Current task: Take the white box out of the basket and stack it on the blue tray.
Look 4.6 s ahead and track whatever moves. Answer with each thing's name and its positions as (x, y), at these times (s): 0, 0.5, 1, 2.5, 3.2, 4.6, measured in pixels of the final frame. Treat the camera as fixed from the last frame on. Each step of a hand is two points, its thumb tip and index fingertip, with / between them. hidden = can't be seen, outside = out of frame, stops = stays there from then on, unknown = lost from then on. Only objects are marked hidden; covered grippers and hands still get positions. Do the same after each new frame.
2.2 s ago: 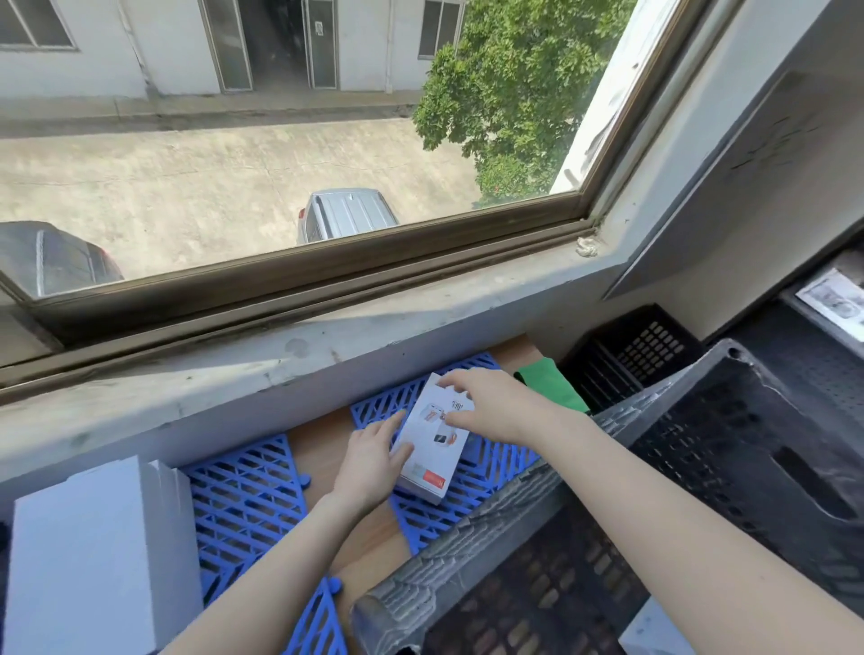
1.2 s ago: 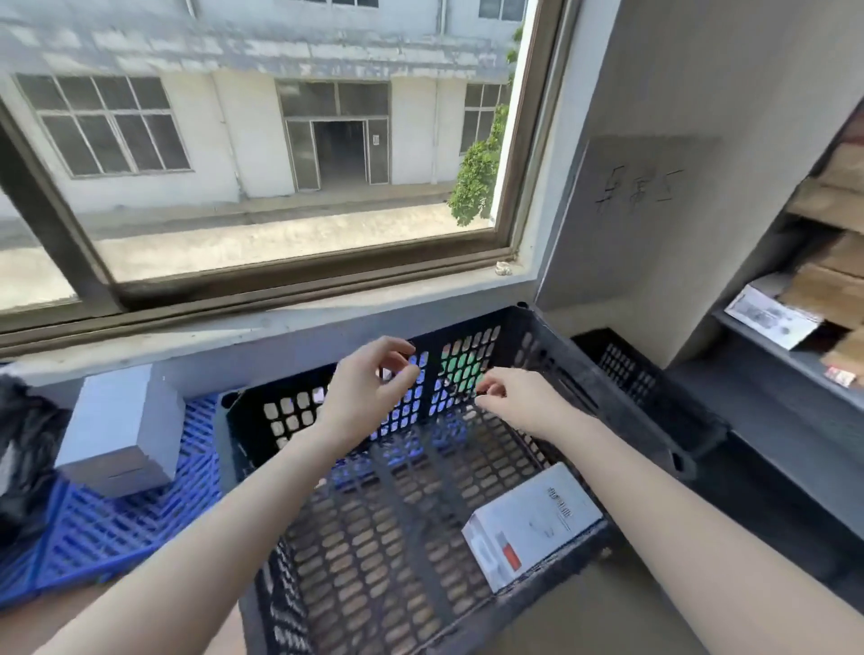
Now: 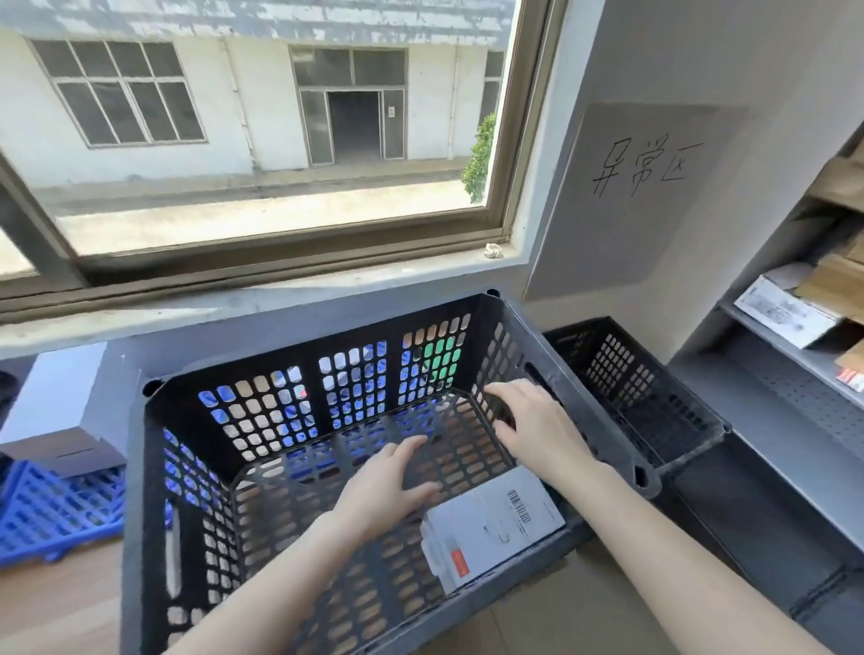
black plastic basket: (371, 479) (400, 489) (406, 499) outside outside outside
white box with line drawing and barcode: (493, 527) (493, 527) (493, 527) (493, 527) (493, 527) outside
left hand: (438, 481)/(425, 430) (239, 548)/(201, 481) (139, 616)/(154, 538) outside outside outside
right hand: (498, 416)/(485, 383) (564, 438)/(556, 377) (603, 442)/(570, 395) (239, 640)/(219, 560) (152, 625)/(132, 565) outside

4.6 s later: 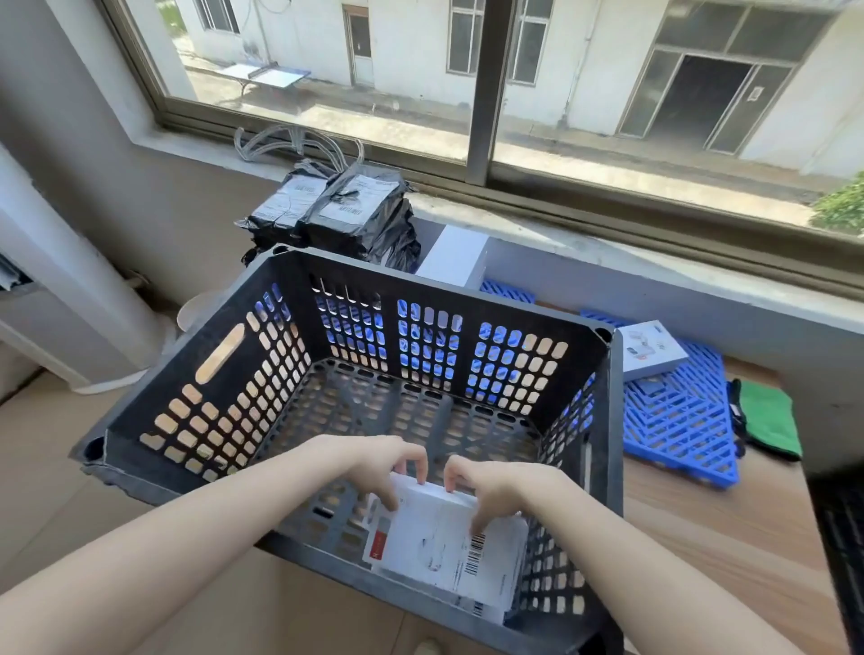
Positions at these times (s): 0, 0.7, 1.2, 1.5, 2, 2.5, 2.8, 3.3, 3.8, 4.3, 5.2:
white box with product picture: (649, 350) (649, 350) (649, 350) (649, 350) (649, 350) (649, 350) (670, 385) (678, 395) (665, 399) stops
white box with line drawing and barcode: (445, 543) (525, 326) (793, 323) (750, 347) (653, 346) (648, 346) (654, 349) (665, 353) (700, 344) (690, 359) (690, 359)
left hand: (397, 505)/(421, 480) (483, 324)/(464, 281) (773, 349)/(769, 287) (738, 361)/(746, 312) (642, 348)/(628, 323) (650, 346)/(633, 320) (671, 355)/(641, 326) (684, 372)/(658, 332) (714, 334)/(688, 300) (592, 395)/(567, 359) (412, 552)/(430, 473)
right hand: (472, 535)/(455, 488) (556, 344)/(558, 308) (837, 351)/(837, 319) (785, 373)/(782, 340) (671, 372)/(678, 352) (661, 367)/(682, 349) (672, 373)/(680, 355) (694, 374)/(695, 356) (740, 338)/(744, 318) (680, 366)/(664, 340) (480, 515)/(443, 457)

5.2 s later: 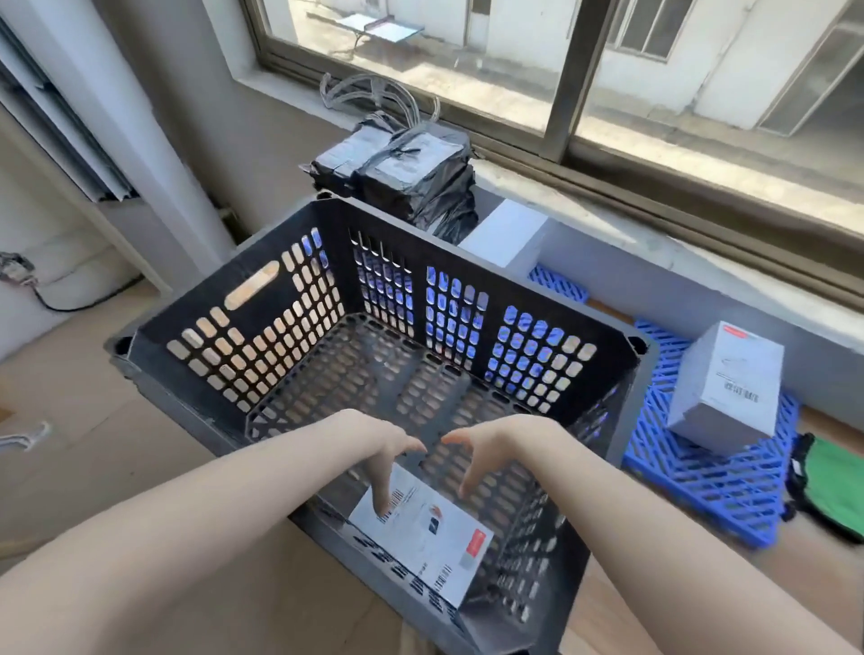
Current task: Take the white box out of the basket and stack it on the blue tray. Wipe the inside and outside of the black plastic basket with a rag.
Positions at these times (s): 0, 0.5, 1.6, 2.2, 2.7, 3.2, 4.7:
white box with picture and two barcodes: (423, 532) (419, 527) (421, 366) (749, 297) outside (804, 369) (773, 366)
left hand: (384, 513)/(425, 445) (380, 511)/(416, 468) (385, 306)/(379, 292) (675, 330)/(668, 253) (849, 391)/outside (759, 389)/(769, 351) (841, 510)/(848, 469)
right hand: (457, 498)/(440, 432) (458, 519)/(436, 456) (456, 367)/(451, 333) (726, 333)/(741, 280) outside (799, 404)/(810, 371) outside

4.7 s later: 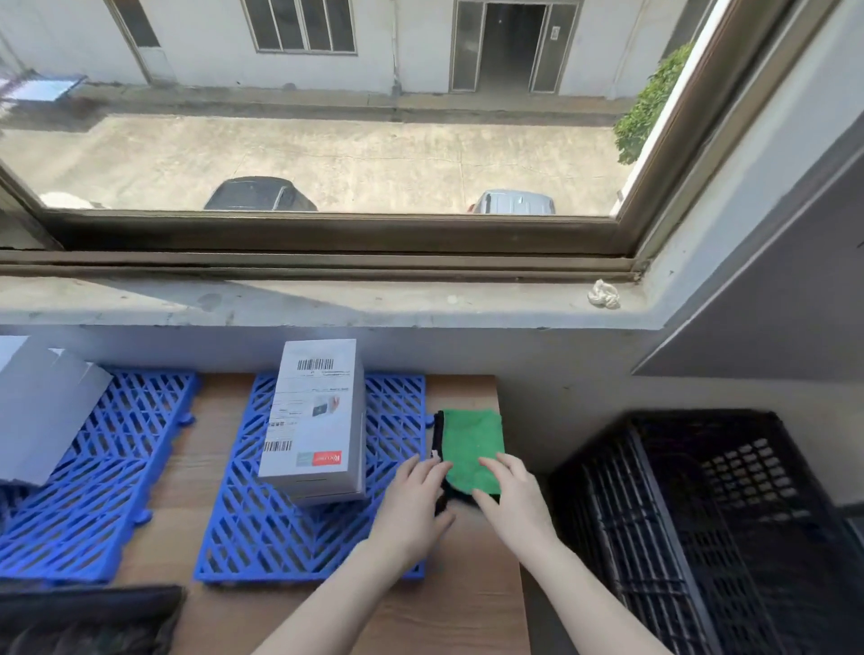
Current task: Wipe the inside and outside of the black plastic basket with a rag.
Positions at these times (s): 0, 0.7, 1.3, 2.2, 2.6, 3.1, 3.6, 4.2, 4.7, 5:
black plastic basket: (81, 624) (81, 624) (81, 624) (81, 624) (81, 624) (81, 624) outside outside outside outside
green and black rag: (470, 451) (484, 507) (402, 629) hidden hidden hidden hidden outside outside outside
left hand: (452, 501)/(450, 448) (464, 561)/(459, 542) (342, 565)/(353, 563) unknown
right hand: (474, 488)/(480, 453) (494, 547)/(492, 537) (406, 611)/(393, 557) unknown

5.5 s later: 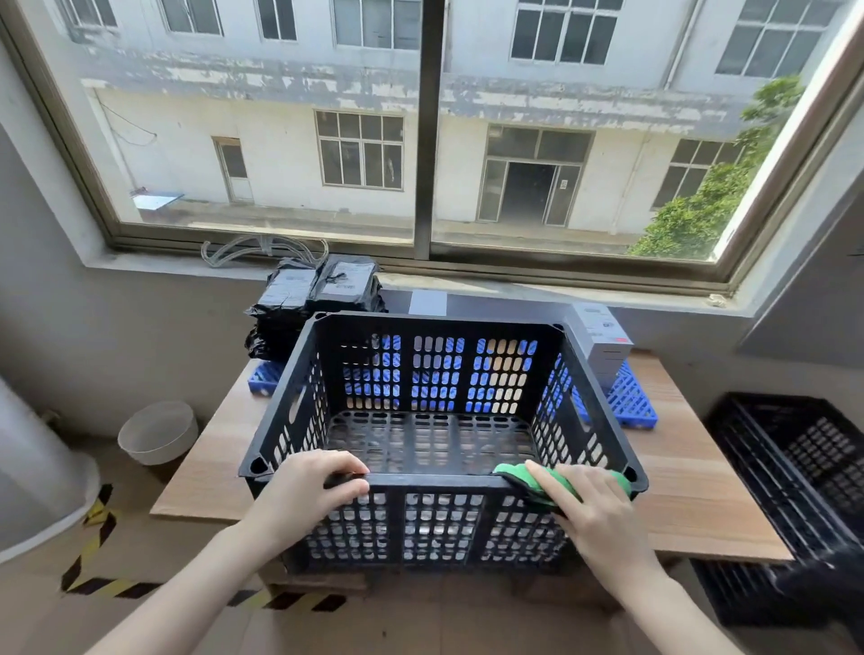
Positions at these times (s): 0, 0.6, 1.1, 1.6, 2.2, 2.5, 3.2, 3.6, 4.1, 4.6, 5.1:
black plastic basket: (435, 446) (446, 449) (446, 422) stops
green and black rag: (560, 482) (440, 479) (319, 470) (341, 470) (266, 445) (286, 416) (289, 398) (307, 348) (313, 340) (315, 337) (328, 327)
left hand: (367, 486)/(368, 479) (353, 474)/(353, 459) (248, 485)/(260, 443) (230, 464)/(237, 429) (207, 433)/(213, 404) (240, 436)/(243, 409) (260, 433)/(257, 411) (264, 433)/(279, 373) (264, 424)/(289, 362) (282, 387)/(295, 363) (289, 386)/(294, 358)
right hand: (561, 528)/(540, 465) (425, 514)/(410, 468) (290, 500)/(282, 464) (342, 521)/(306, 480) (248, 462)/(233, 429) (266, 417)/(257, 391) (281, 412)/(264, 393) (290, 345)/(287, 331) (299, 342)/(290, 324) (299, 333)/(295, 317) (323, 317)/(323, 297)

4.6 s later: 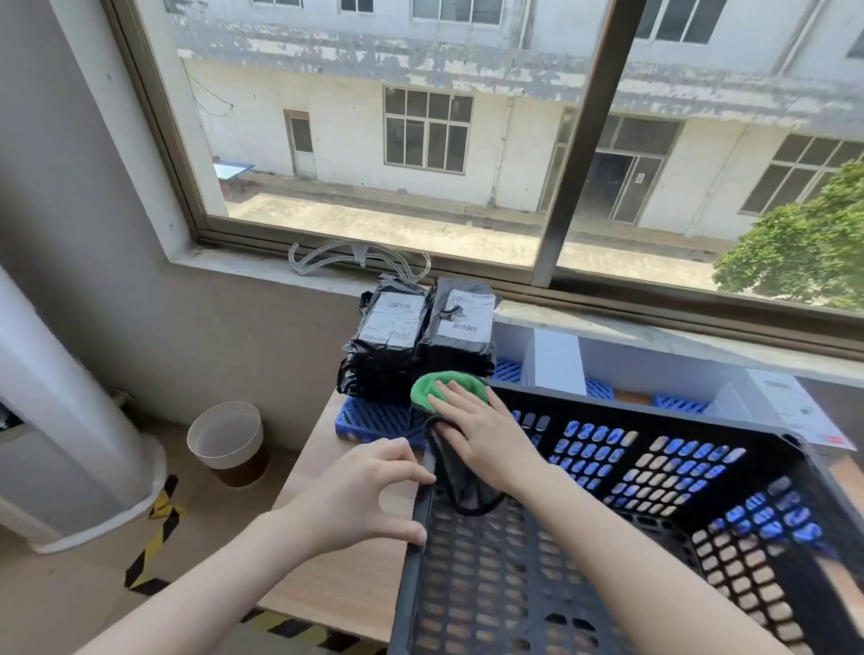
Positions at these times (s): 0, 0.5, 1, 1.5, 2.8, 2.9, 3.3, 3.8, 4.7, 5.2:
green and black rag: (455, 425) (469, 407) (629, 436) (515, 414) (799, 477) (814, 493) outside (860, 564) outside outside
left hand: (435, 534)/(440, 478) (436, 520)/(439, 468) (451, 479)/(468, 417) (454, 463)/(459, 398) (608, 432)/(604, 389) (608, 433)/(605, 388) (605, 437)/(605, 388) (616, 451)/(624, 394) (603, 451)/(620, 396) (523, 458)/(522, 397)
right hand: (437, 420)/(427, 389) (465, 395)/(461, 362) (629, 422)/(632, 393) (510, 403)/(511, 372) (807, 454)/(797, 428) (821, 471)/(809, 445) outside (852, 537)/(840, 503) outside outside/(596, 651)

